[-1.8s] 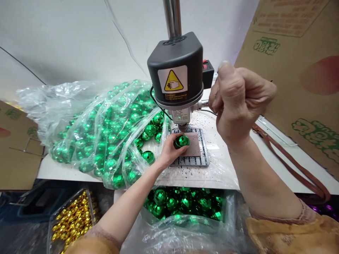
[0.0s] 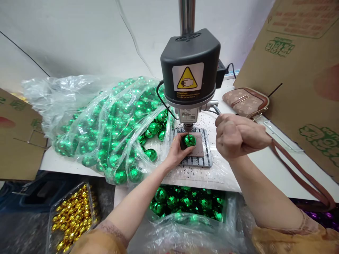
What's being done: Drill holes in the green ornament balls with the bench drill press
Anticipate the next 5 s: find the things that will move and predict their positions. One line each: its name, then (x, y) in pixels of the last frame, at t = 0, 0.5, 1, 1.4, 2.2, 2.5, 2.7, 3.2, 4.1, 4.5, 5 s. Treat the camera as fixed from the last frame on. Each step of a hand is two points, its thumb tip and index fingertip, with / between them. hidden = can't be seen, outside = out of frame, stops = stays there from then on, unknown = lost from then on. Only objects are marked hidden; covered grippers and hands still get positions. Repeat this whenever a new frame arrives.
green ornament ball: (189, 141) (185, 151) hidden hidden hidden hidden hidden hidden hidden hidden hidden
green ornament ball: (151, 155) (151, 155) (150, 156) (172, 149) (187, 141) (190, 141) (190, 141) (189, 142) (189, 142) (185, 146) (165, 211)
left hand: (194, 147)/(188, 135) (192, 158)/(186, 147) (155, 158)/(157, 150) (171, 144)/(174, 136) (191, 146)/(185, 133) (194, 146)/(187, 134) (194, 147)/(188, 134) (194, 147)/(188, 134) (194, 147)/(188, 134) (192, 150)/(185, 139) (167, 205)/(170, 197)
right hand: (220, 125)/(233, 143) (239, 69)/(233, 111) (240, 72)/(231, 112) (242, 75)/(232, 112) (243, 72)/(232, 113) (241, 53)/(234, 102) (240, 59)/(234, 104) (236, 103)/(229, 133) (218, 128)/(235, 145) (236, 63)/(233, 105) (243, 66)/(235, 109)

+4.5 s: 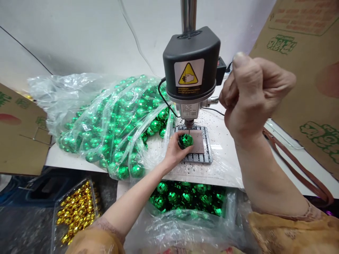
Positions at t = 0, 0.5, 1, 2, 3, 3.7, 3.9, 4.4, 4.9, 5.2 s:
green ornament ball: (185, 141) (166, 202) (166, 202) (166, 202) (166, 202) (166, 202) (166, 202) (166, 202) (166, 202) hidden
green ornament ball: (163, 133) (163, 133) (164, 130) (187, 134) (190, 137) (191, 137) (191, 137) (191, 137) (184, 142) (163, 197)
left hand: (192, 146)/(185, 135) (168, 198)/(171, 191) (166, 136)/(169, 127) (189, 138)/(184, 128) (196, 143)/(188, 132) (195, 143)/(188, 132) (195, 143)/(189, 132) (195, 143)/(188, 132) (191, 148)/(184, 137) (167, 208)/(168, 191)
right hand: (236, 54)/(233, 98) (242, 58)/(235, 101) (240, 60)/(233, 102) (244, 54)/(233, 101) (237, 87)/(229, 123) (229, 108)/(236, 130) (228, 111)/(238, 131) (223, 117)/(236, 135) (244, 55)/(237, 98) (246, 52)/(239, 101)

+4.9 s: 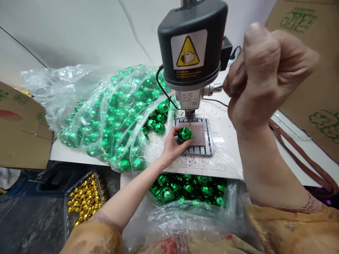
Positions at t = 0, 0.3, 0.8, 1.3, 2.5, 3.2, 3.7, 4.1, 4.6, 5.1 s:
drill press feed lever: (220, 87) (218, 90) (218, 89) (223, 84) (225, 82) (223, 88) (222, 92) (222, 86) (218, 90) (215, 90)
green ornament ball: (184, 135) (164, 189) hidden hidden hidden hidden hidden hidden hidden hidden
green ornament ball: (159, 128) (159, 128) (159, 129) (174, 127) (191, 130) (191, 130) (191, 130) (190, 131) (166, 178) (161, 198)
left hand: (191, 141)/(184, 130) (168, 200)/(169, 184) (158, 135)/(163, 127) (176, 130)/(172, 118) (196, 136)/(188, 124) (196, 136)/(189, 125) (197, 136)/(189, 125) (197, 136)/(189, 125) (174, 186)/(170, 169) (163, 192)/(167, 182)
right hand: (253, 27)/(243, 83) (258, 20)/(245, 86) (251, 38)/(235, 91) (256, 37)/(235, 93) (254, 21)/(236, 86) (239, 86)/(235, 118) (230, 101)/(241, 123) (237, 78)/(234, 114) (255, 44)/(236, 97) (252, 49)/(233, 95)

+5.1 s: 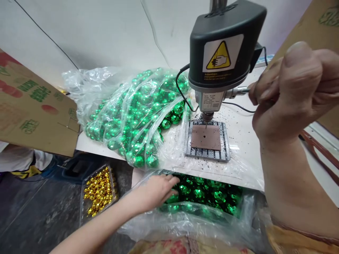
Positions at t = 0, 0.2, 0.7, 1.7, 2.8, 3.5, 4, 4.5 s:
drill press feed lever: (244, 90) (245, 89) (249, 87) (258, 84) (253, 88) (249, 92) (248, 96) (249, 92)
green ornament ball: hidden hidden (177, 116) (200, 130) (205, 132) (205, 133) (205, 133) (198, 149)
left hand: (174, 190)/(178, 181) (173, 136)/(178, 133) (176, 123)/(177, 114) (203, 133)/(200, 122) (210, 137)/(204, 124) (209, 138)/(205, 125) (210, 138)/(205, 125) (204, 154)/(199, 143)
right hand: (294, 49)/(264, 96) (294, 49)/(264, 96) (289, 57)/(262, 101) (291, 56)/(266, 104) (281, 73)/(261, 115) (263, 98)/(264, 125) (256, 109)/(263, 132) (307, 24)/(280, 85)

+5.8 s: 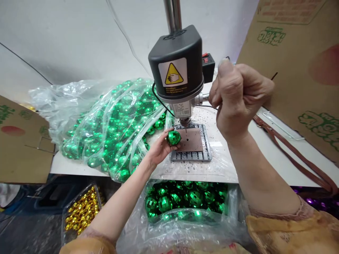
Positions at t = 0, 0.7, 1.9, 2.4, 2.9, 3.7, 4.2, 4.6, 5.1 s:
drill press feed lever: (207, 97) (206, 97) hidden hidden (250, 74) (208, 95) stops
green ornament ball: (174, 138) (170, 139) outside hidden hidden hidden hidden hidden hidden
green ornament ball: hidden hidden hidden hidden hidden (161, 121) (176, 137) (182, 135) (185, 135)
left hand: (170, 131)/(174, 128) (164, 131)/(170, 133) outside unknown

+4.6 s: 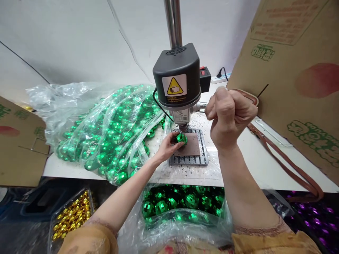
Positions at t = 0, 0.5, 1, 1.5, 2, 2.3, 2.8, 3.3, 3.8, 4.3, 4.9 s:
green ornament ball: (181, 140) (183, 140) (185, 142) (186, 142) (186, 141) (186, 141) (186, 142) (184, 143) (176, 149) (183, 207) hidden
left hand: (185, 142)/(180, 133) (187, 143)/(183, 133) (189, 146)/(184, 135) (190, 146)/(185, 136) (190, 146)/(185, 136) (190, 146)/(185, 136) (190, 146)/(185, 135) (188, 148)/(181, 139) (182, 153)/(173, 145) (187, 218)/(190, 198) (153, 135)/(156, 131)
right hand: (220, 87)/(214, 118) (218, 60)/(215, 99) (217, 68)/(214, 103) (218, 102)/(216, 127) (214, 113)/(222, 135) (212, 118)/(224, 137) (211, 122)/(220, 139) (213, 58)/(214, 89) (214, 53)/(214, 90) (219, 60)/(217, 91) (216, 64)/(214, 93)

